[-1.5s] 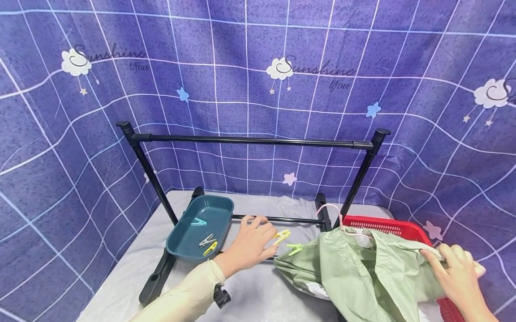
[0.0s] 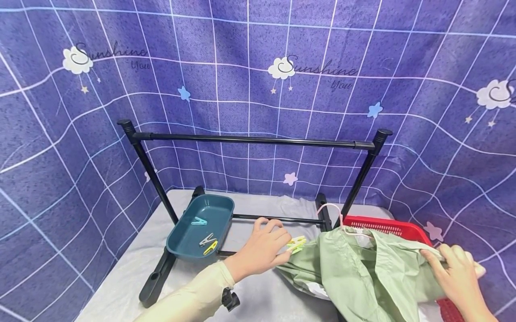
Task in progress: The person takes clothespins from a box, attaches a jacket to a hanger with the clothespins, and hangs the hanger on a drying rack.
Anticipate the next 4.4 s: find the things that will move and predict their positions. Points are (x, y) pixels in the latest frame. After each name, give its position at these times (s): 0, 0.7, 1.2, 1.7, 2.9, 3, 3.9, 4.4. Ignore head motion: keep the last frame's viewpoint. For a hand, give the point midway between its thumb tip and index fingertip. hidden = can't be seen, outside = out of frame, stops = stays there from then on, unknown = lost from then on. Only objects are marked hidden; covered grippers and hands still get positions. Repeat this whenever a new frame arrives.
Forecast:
yellow clothespin: (297, 242) (307, 243) (312, 243) (320, 246) (339, 246) (341, 245) (349, 244) (351, 244)
left hand: (283, 247) (292, 247) (298, 248) (305, 250) (322, 250) (324, 249) (332, 248) (332, 247)

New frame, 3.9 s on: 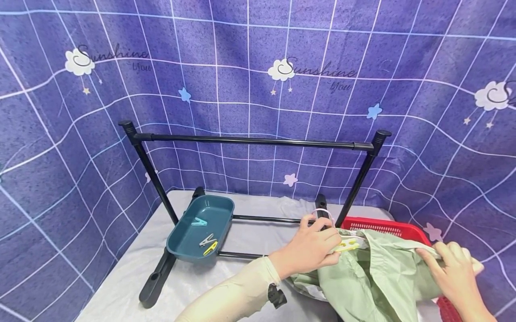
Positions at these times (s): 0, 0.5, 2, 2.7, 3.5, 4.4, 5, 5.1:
pink hanger: (343, 234) (338, 234) (315, 218) (320, 219) stops
yellow clothespin: (348, 244) (351, 244) (363, 244) (370, 248) (375, 245) (378, 247) stops
left hand: (331, 248) (332, 248) (346, 248) (355, 248) (360, 247) (365, 248) stops

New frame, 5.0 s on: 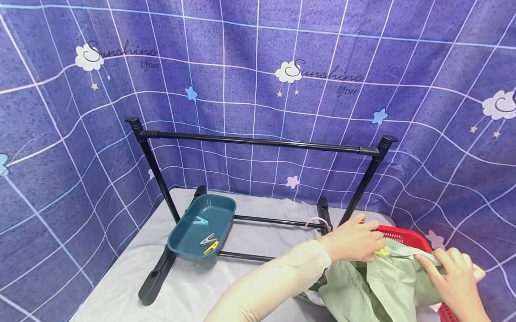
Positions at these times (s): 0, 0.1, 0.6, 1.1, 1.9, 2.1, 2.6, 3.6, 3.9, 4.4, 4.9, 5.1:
pink hanger: (326, 224) (326, 224) (326, 223) (326, 223) (325, 221) (325, 222) (324, 219) (332, 224) (336, 235) (340, 238) stops
left hand: (371, 251) (371, 250) (371, 250) (369, 249) (365, 247) (366, 246) (364, 245) (344, 252) (337, 252) (326, 250) (314, 248) (310, 247)

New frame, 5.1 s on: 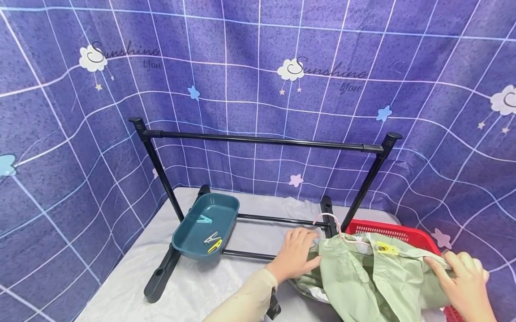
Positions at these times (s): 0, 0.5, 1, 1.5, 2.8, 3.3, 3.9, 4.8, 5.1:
light green and white jacket: (374, 277) (374, 277) (374, 276) (374, 276) (374, 276) (375, 276) (375, 271) (364, 262) (360, 258)
pink hanger: (344, 239) (345, 238) (345, 238) (346, 238) (348, 238) (352, 236) (353, 231) (336, 217) (331, 213)
yellow clothespin: (387, 249) (387, 248) (387, 248) (388, 248) (390, 248) (393, 247) (395, 242) (380, 223) (372, 216)
left hand: (313, 246) (306, 247) (304, 249) (304, 251) (305, 251) (304, 248) (302, 244) (294, 237) (291, 235)
right hand: (426, 261) (425, 262) (427, 262) (427, 263) (428, 263) (431, 261) (435, 252) (449, 247) (446, 251)

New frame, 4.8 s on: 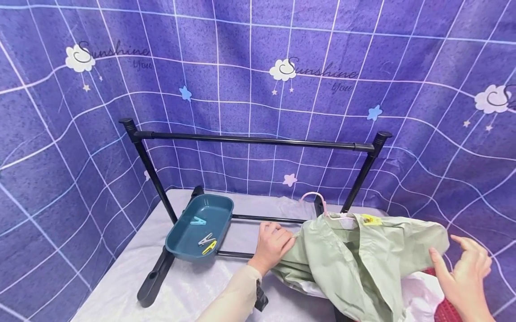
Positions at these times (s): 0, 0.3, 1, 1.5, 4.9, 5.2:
light green and white jacket: (357, 259) (353, 255) (350, 254) (350, 254) (346, 252) (345, 252)
pink hanger: (330, 216) (324, 212) (322, 212) (320, 211) stops
yellow clothespin: (372, 220) (364, 213) (361, 210) (359, 210) (353, 207) (353, 206)
right hand: (438, 242) (436, 246) (422, 258) (404, 273) unknown

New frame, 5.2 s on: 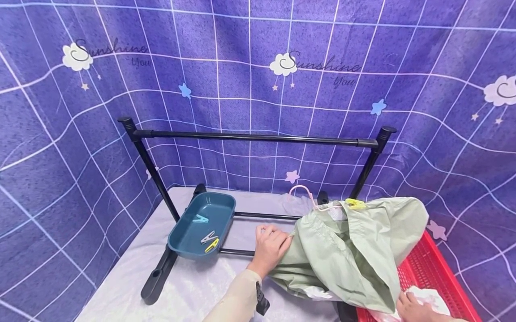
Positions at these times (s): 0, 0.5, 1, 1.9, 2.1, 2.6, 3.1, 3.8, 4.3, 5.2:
light green and white jacket: (348, 250) (347, 251) (346, 250) (343, 248) (342, 248) (338, 245) (326, 239) (316, 239) (309, 238) (294, 240)
pink hanger: (318, 209) (318, 211) (316, 210) (312, 208) (311, 208) (305, 205) (293, 200) (284, 201) (277, 200) (265, 199)
yellow clothespin: (356, 204) (354, 205) (352, 203) (348, 201) (347, 199) (341, 196) (330, 187) (320, 188) (314, 188) (302, 190)
left hand: (284, 236) (283, 237) (282, 237) (278, 238) (278, 237) (274, 236) (265, 232) (255, 232) (247, 230) (232, 227)

